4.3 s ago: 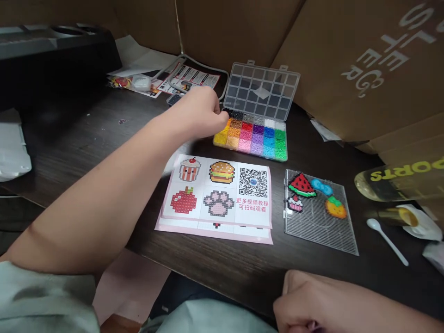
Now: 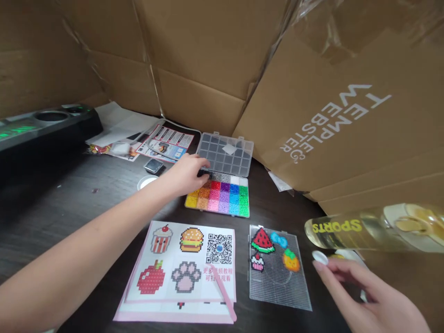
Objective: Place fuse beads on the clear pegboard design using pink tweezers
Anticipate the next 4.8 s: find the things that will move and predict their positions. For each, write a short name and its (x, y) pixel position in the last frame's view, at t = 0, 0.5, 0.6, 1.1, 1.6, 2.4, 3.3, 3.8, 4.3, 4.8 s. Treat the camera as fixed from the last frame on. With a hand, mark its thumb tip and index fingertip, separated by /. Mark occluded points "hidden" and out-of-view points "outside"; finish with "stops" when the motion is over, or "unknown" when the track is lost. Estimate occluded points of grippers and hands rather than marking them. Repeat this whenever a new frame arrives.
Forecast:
small white plastic spoon: (329, 264) (231, 171) (231, 173) (240, 178) (239, 173) (227, 175) (230, 174) (235, 211) (223, 278) (210, 286)
left hand: (205, 174)/(208, 169) (212, 173)/(215, 173) (213, 175)/(216, 173) (210, 171)/(212, 173) (206, 169)/(208, 174) (215, 173)/(215, 175) (222, 172)/(220, 173) (224, 210)/(227, 204) (207, 274)/(212, 278) (204, 282)/(205, 289)
right hand: (318, 267)/(322, 269) (231, 175)/(229, 176) (229, 175)/(228, 174) (237, 179)/(236, 179) (233, 174)/(236, 176) (221, 177)/(222, 178) (228, 174)/(228, 177) (234, 212)/(235, 221) (219, 280)/(224, 302) (209, 285)/(220, 307)

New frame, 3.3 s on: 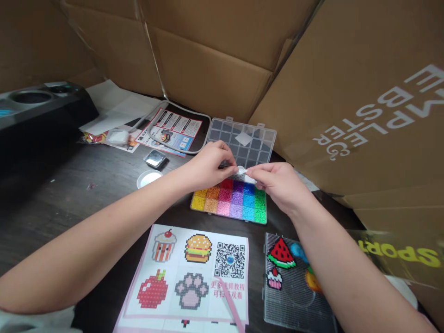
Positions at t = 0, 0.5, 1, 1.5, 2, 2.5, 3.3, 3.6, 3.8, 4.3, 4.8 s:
small white plastic spoon: (247, 172) (259, 234) (241, 328) (222, 320) (231, 315) (231, 311) (232, 315) (230, 316) (230, 319) (230, 315) (226, 309)
left hand: (236, 169)/(234, 170) (244, 231)/(247, 223) (218, 311)/(225, 315) (214, 313)/(216, 323) (190, 313)/(201, 316) (191, 318)/(206, 315) (191, 322)/(208, 315) (193, 322)/(210, 319) (192, 322)/(209, 313) (223, 217)/(224, 214) (239, 174)/(238, 175)
right hand: (245, 173)/(244, 176) (258, 237)/(258, 246) (236, 329)/outside (220, 316)/outside (222, 313)/outside (224, 311)/outside (224, 314)/outside (224, 313)/outside (224, 317)/outside (217, 319)/(226, 319) (217, 310)/(225, 301)

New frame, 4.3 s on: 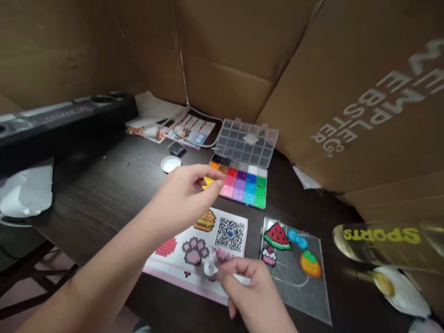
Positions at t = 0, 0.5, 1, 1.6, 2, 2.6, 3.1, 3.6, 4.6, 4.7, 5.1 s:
left hand: (222, 181)/(224, 181) (243, 164)/(242, 167) (243, 162)/(242, 168) (191, 257)/(193, 265) (187, 264)/(194, 266) (187, 270)/(198, 268) (183, 281)/(195, 271) (187, 277)/(195, 264) (203, 270)/(208, 271) (205, 271)/(210, 271) (201, 274)/(212, 268)
right hand: (211, 271)/(219, 278) (212, 271)/(220, 271) (216, 275)/(217, 283) (218, 276)/(219, 291) (220, 271)/(229, 306) (216, 274)/(224, 293) (220, 271)/(233, 308) (219, 270)/(229, 304) (219, 269)/(219, 284) (218, 270)/(220, 286) (218, 272)/(218, 288)

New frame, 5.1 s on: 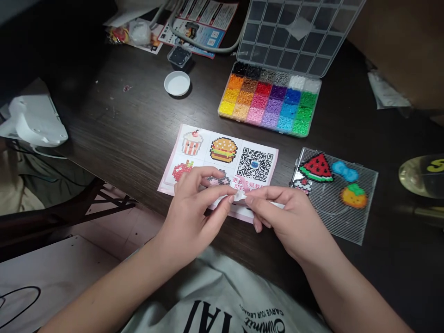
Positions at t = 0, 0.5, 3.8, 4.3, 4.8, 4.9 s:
small white plastic spoon: (254, 198) (252, 201) (273, 36) (258, 61) (261, 48) (260, 39)
right hand: (242, 197)/(241, 210) (242, 200)/(240, 209) (261, 53)/(271, 59) (250, 75)/(259, 74) (252, 61)/(263, 68) (258, 64)/(264, 76)

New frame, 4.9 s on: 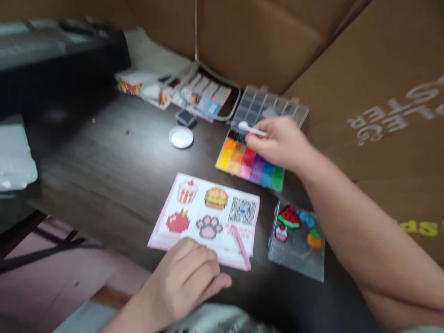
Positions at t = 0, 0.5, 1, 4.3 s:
small white plastic spoon: (253, 130) (225, 237) (237, 237) (250, 288)
left hand: (224, 276)/(218, 279) (220, 302)/(205, 296) (217, 295)/(205, 292) (280, 134)/(248, 136)
right hand: (251, 143)/(254, 151) (221, 241)/(215, 235) (231, 239)/(226, 235) (241, 299)/(242, 297)

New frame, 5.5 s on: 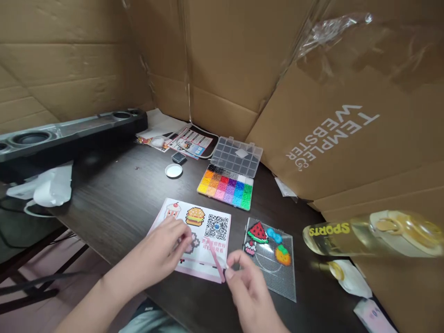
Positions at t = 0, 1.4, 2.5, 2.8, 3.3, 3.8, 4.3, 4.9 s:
left hand: (189, 236)/(186, 246) (223, 162)/(218, 172) (216, 165)/(217, 169) (216, 168)/(217, 170) (218, 169)/(217, 175) (222, 167)/(223, 170) (222, 165)/(225, 166) (218, 163)/(220, 166)
right hand: (227, 261)/(226, 271) (231, 165)/(236, 175) (223, 165)/(230, 170) (222, 166)/(229, 170) (220, 168)/(225, 171) (224, 164)/(228, 170) stops

